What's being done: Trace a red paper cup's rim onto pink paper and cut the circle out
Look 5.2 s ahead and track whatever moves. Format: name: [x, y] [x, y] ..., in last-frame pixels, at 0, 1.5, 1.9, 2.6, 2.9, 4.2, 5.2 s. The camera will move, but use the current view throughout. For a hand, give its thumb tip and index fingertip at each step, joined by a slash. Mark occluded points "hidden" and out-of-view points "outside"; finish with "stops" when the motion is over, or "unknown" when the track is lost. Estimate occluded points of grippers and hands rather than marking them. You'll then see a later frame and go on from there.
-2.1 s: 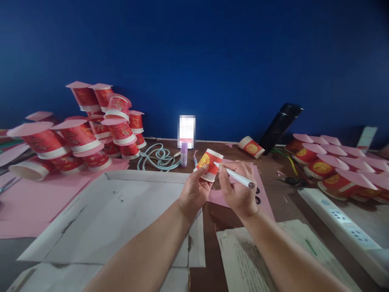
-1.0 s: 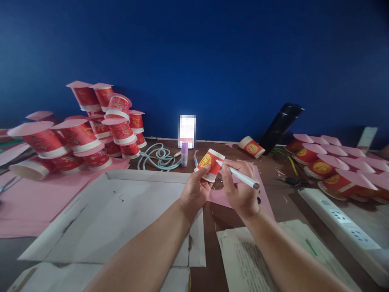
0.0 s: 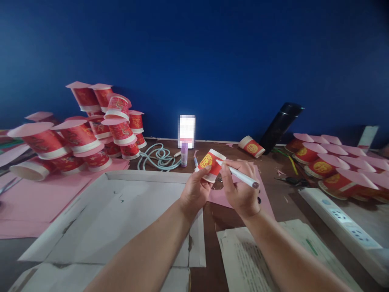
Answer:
white marker pen: [240, 175] [240, 175] [240, 175] [241, 174] [240, 175] [235, 168] [238, 177]
right hand: [224, 167]/[223, 164] [225, 167]/[224, 166] [225, 168]/[224, 165] [225, 166]/[225, 165] [224, 167]/[223, 165] [227, 159]/[220, 154] [224, 169]/[223, 164]

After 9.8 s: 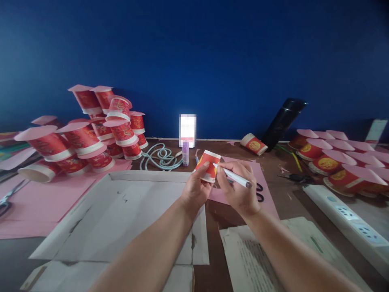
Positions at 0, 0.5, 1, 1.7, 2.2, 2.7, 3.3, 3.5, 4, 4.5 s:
white marker pen: [233, 176] [233, 177] [242, 175] [239, 174] [239, 173] [239, 174] [238, 175] [236, 175] stops

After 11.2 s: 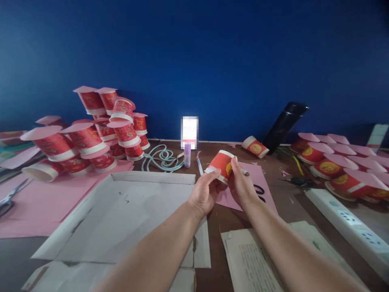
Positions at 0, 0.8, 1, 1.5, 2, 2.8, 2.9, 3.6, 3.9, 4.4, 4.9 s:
red paper cup with gold emblems: [221, 166] [219, 165] [217, 166] [212, 165] [210, 165] [213, 163] [214, 161] [212, 160] [215, 159] [221, 160] [223, 159]
left hand: [220, 169]/[224, 167] [218, 173]/[220, 169] [220, 173]/[222, 170] [217, 169]/[216, 167] [212, 167]/[210, 164] [210, 163]/[216, 163] [210, 164]/[217, 164] [212, 168]/[212, 165] [209, 166]/[209, 163] [208, 165]/[209, 166] [224, 171]/[225, 170]
right hand: [235, 160]/[221, 162] [231, 161]/[223, 161] [229, 161]/[221, 162] [229, 161]/[226, 155] [233, 165]/[228, 156] [231, 164]/[226, 155] [231, 164]/[226, 155] [228, 169]/[230, 165] [231, 167]/[228, 161] [231, 159]/[224, 157] [239, 155]/[221, 160]

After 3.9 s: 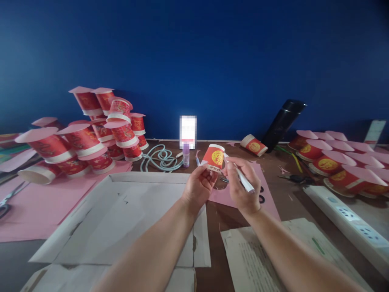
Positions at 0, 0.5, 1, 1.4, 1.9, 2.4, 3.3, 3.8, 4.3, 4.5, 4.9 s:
red paper cup with gold emblems: [213, 158] [220, 159] [222, 158] [223, 159] [224, 159] [220, 160] [216, 162] [212, 160] stops
white marker pen: [242, 177] [242, 170] [248, 170] [247, 171] [246, 171] [245, 172] [241, 167] [244, 175] [241, 175] stops
left hand: [208, 165]/[208, 162] [207, 164]/[208, 165] [223, 170]/[224, 169] [228, 174]/[229, 170] [227, 172]/[230, 168] [229, 173]/[230, 168] [215, 165]/[219, 165] [205, 161]/[207, 162] stops
right hand: [230, 165]/[227, 160] [230, 158]/[223, 155] [238, 153]/[220, 158] [234, 154]/[226, 166] [235, 154]/[225, 163] [235, 156]/[222, 157] [235, 158]/[233, 152] [229, 169]/[226, 161] [226, 169]/[224, 164] stops

